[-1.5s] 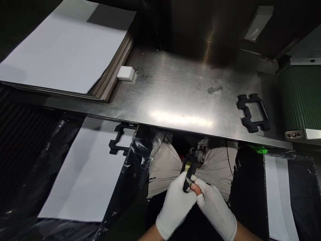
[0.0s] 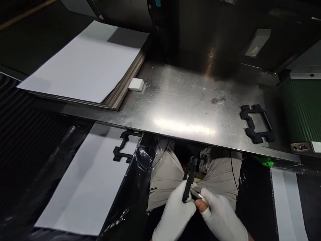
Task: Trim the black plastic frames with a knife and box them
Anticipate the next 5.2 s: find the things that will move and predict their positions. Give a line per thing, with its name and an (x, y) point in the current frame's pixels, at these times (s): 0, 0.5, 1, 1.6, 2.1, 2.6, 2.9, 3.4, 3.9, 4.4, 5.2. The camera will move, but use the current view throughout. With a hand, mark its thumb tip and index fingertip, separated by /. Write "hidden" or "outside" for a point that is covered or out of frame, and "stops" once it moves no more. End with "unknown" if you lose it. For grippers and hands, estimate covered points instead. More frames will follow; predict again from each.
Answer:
black plastic frame: (190, 179) (196, 187) (186, 178) (171, 167) (181, 183) (182, 184) (181, 183) (178, 174) (183, 116) (185, 117) (179, 123)
slim utility knife: (199, 195) (218, 179) (217, 177) (218, 186) (202, 202) (203, 204) (203, 202) (227, 183) (214, 131) (193, 131) (205, 115)
left hand: (195, 203)/(196, 195) (186, 202)/(194, 205) (185, 186)/(186, 187) (188, 177)/(183, 186) (199, 200)/(192, 201) (198, 198)/(190, 197) (198, 195)/(188, 202) (191, 183)/(191, 204) (185, 107)/(185, 124) (189, 110)/(188, 126) (172, 115)/(166, 137)
right hand: (196, 199)/(200, 208) (206, 180)/(205, 180) (202, 173)/(203, 175) (218, 184)/(211, 189) (200, 202)/(204, 212) (202, 203)/(207, 212) (202, 200)/(205, 209) (223, 183)/(220, 191) (214, 129)/(211, 125) (196, 131)/(195, 130) (204, 117)/(201, 112)

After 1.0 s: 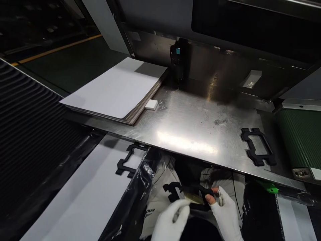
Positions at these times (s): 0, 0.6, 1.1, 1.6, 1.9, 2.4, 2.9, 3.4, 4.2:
black plastic frame: (190, 197) (175, 184) (184, 203) (184, 206) (183, 204) (182, 192) (192, 134) (193, 135) (188, 141)
slim utility knife: (221, 199) (221, 210) (204, 229) (206, 232) (205, 230) (231, 207) (217, 150) (198, 149) (210, 134)
left hand: (188, 206)/(189, 208) (192, 196)/(187, 206) (202, 225)/(194, 226) (201, 224)/(192, 222) (200, 220)/(189, 228) (195, 202)/(194, 227) (194, 127)/(193, 142) (197, 129)/(195, 144) (183, 133)/(177, 152)
right hand: (206, 192)/(206, 196) (222, 207)/(214, 213) (203, 228)/outside (205, 229)/outside (205, 227)/(208, 240) (227, 206)/(224, 216) (218, 148)/(215, 144) (201, 149)/(199, 147) (208, 136)/(206, 131)

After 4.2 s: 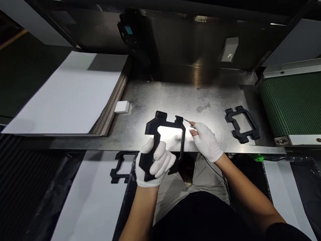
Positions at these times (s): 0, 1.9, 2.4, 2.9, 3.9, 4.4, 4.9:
black plastic frame: (163, 144) (131, 201) (139, 199) (146, 197) (154, 200) (155, 199) (155, 197)
slim utility knife: (192, 125) (198, 128) stops
small white sponge block: (122, 107) (120, 109) (150, 146) (159, 170) (162, 185) (163, 184) (162, 174)
left hand: (154, 138)/(153, 159) (145, 226)/(148, 198) unknown
right hand: (190, 130)/(187, 124) (119, 118)/(118, 117) (142, 160)/(134, 147) (159, 188)/(138, 182) (164, 189)/(146, 181) (166, 187)/(149, 178) (165, 186)/(149, 176)

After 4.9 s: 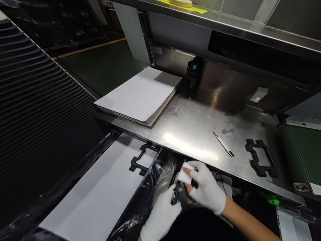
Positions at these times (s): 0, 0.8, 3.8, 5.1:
black plastic frame: (178, 190) (179, 188) (190, 177) (195, 181)
small white sponge block: (186, 173) (187, 169) (184, 199) (208, 181)
right hand: (189, 184)/(181, 169) (189, 180)/(183, 166) (187, 202)/(179, 190) (204, 191)/(199, 182)

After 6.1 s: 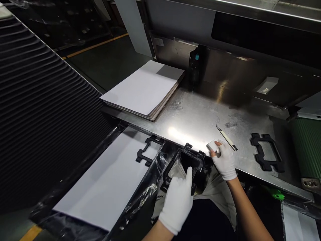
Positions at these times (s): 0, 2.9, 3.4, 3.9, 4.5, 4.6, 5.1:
black plastic frame: (185, 171) hidden (138, 186) stops
black plastic frame: (267, 152) (254, 150) (216, 171) (188, 187) (187, 184) stops
slim utility knife: (227, 138) (227, 138) (222, 133) (209, 186) (188, 195) (188, 193) (189, 190)
small white sponge block: (213, 147) (166, 112) stops
left hand: (184, 192)/(191, 168) (201, 177)/(203, 172) unknown
right hand: (212, 150)/(215, 143) (233, 163)/(235, 154) (223, 136)/(222, 133) (212, 187)/(209, 190) (186, 194)/(190, 204) (187, 191)/(190, 202) (186, 189)/(191, 200)

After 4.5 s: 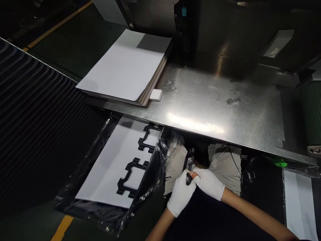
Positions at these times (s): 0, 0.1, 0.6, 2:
slim utility knife: (192, 174) (192, 173) (193, 170) (203, 170)
right hand: (190, 173)/(195, 181) (191, 171)/(195, 179) (190, 169)/(196, 178) (202, 171)/(207, 182)

